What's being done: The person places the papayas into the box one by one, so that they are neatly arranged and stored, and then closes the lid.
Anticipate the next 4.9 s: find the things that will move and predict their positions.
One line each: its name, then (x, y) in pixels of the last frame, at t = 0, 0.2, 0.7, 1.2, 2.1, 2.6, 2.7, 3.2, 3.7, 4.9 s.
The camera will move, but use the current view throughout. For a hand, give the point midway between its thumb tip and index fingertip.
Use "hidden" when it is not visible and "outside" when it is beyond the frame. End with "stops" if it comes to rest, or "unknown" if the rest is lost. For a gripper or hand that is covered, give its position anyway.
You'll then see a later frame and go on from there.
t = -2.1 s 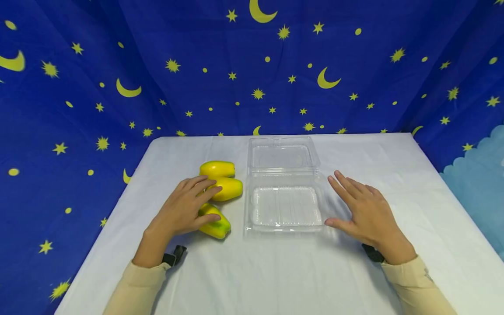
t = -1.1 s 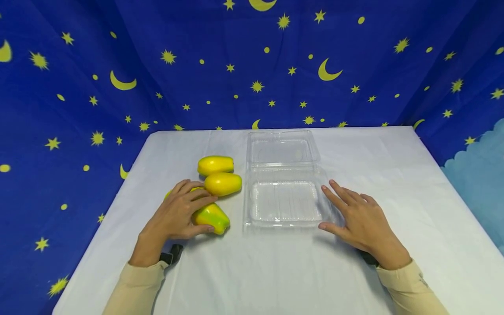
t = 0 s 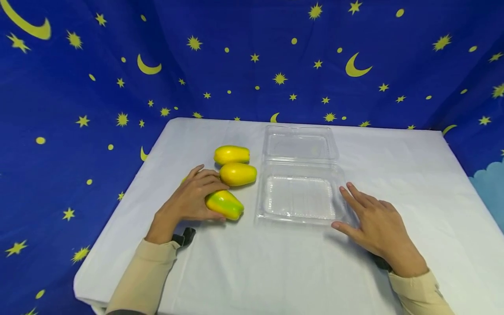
yellow-green papaya: (224, 205) (223, 202) (223, 198) (232, 193) (284, 175) (299, 179) (303, 180) (320, 191) (329, 201) (329, 205)
left hand: (224, 205) (223, 203) (222, 200) (233, 193) (284, 172) (300, 177) (304, 179) (321, 190) (328, 200) (329, 202)

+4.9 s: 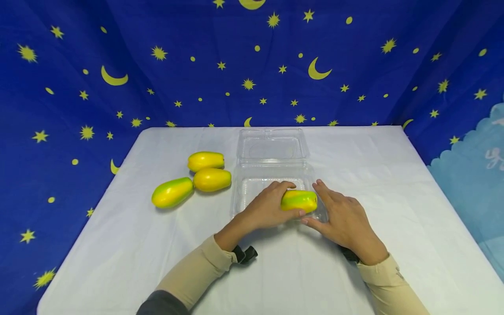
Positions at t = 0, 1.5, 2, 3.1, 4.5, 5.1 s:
left hand: (298, 200) (247, 158) (208, 160) (174, 178) (170, 192) (165, 187)

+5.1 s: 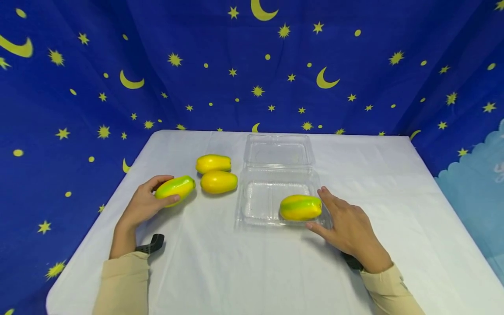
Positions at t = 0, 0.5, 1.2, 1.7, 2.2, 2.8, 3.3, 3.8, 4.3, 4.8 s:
yellow-green papaya: (175, 190) (176, 176) (204, 158) (220, 153) (239, 151) (263, 151) (283, 159) (297, 168) (301, 174) (300, 177)
left hand: (174, 187) (175, 172) (200, 153) (216, 149) (234, 147) (258, 149) (279, 156) (294, 165) (299, 171) (297, 174)

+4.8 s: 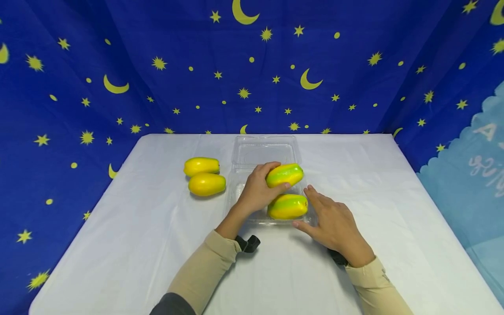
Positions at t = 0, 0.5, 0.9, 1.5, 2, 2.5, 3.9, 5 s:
left hand: (283, 174) (281, 178) (281, 179) (279, 176) (274, 168) (256, 154) (200, 168) (205, 178)

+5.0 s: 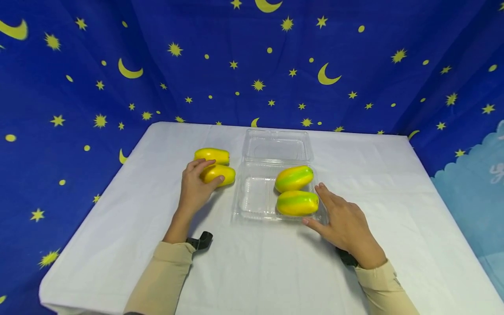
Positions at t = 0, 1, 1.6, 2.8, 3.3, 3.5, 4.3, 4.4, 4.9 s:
yellow papaya: (218, 176) (218, 175) (219, 176) (216, 170) (218, 166) (218, 165) (230, 163) (231, 162) (239, 159)
left hand: (217, 170) (219, 173) (218, 175) (214, 170) (215, 166) (217, 166) (227, 163) (229, 162) (236, 158)

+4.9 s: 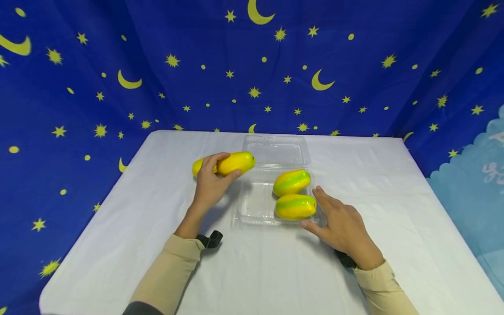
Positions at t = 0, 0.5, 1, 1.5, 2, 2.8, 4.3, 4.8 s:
yellow papaya: (236, 164) (248, 159) (251, 161) (256, 166) (259, 169) (261, 175) stops
left hand: (233, 163) (245, 158) (248, 160) (254, 164) (257, 167) (258, 173) (258, 173) (254, 168)

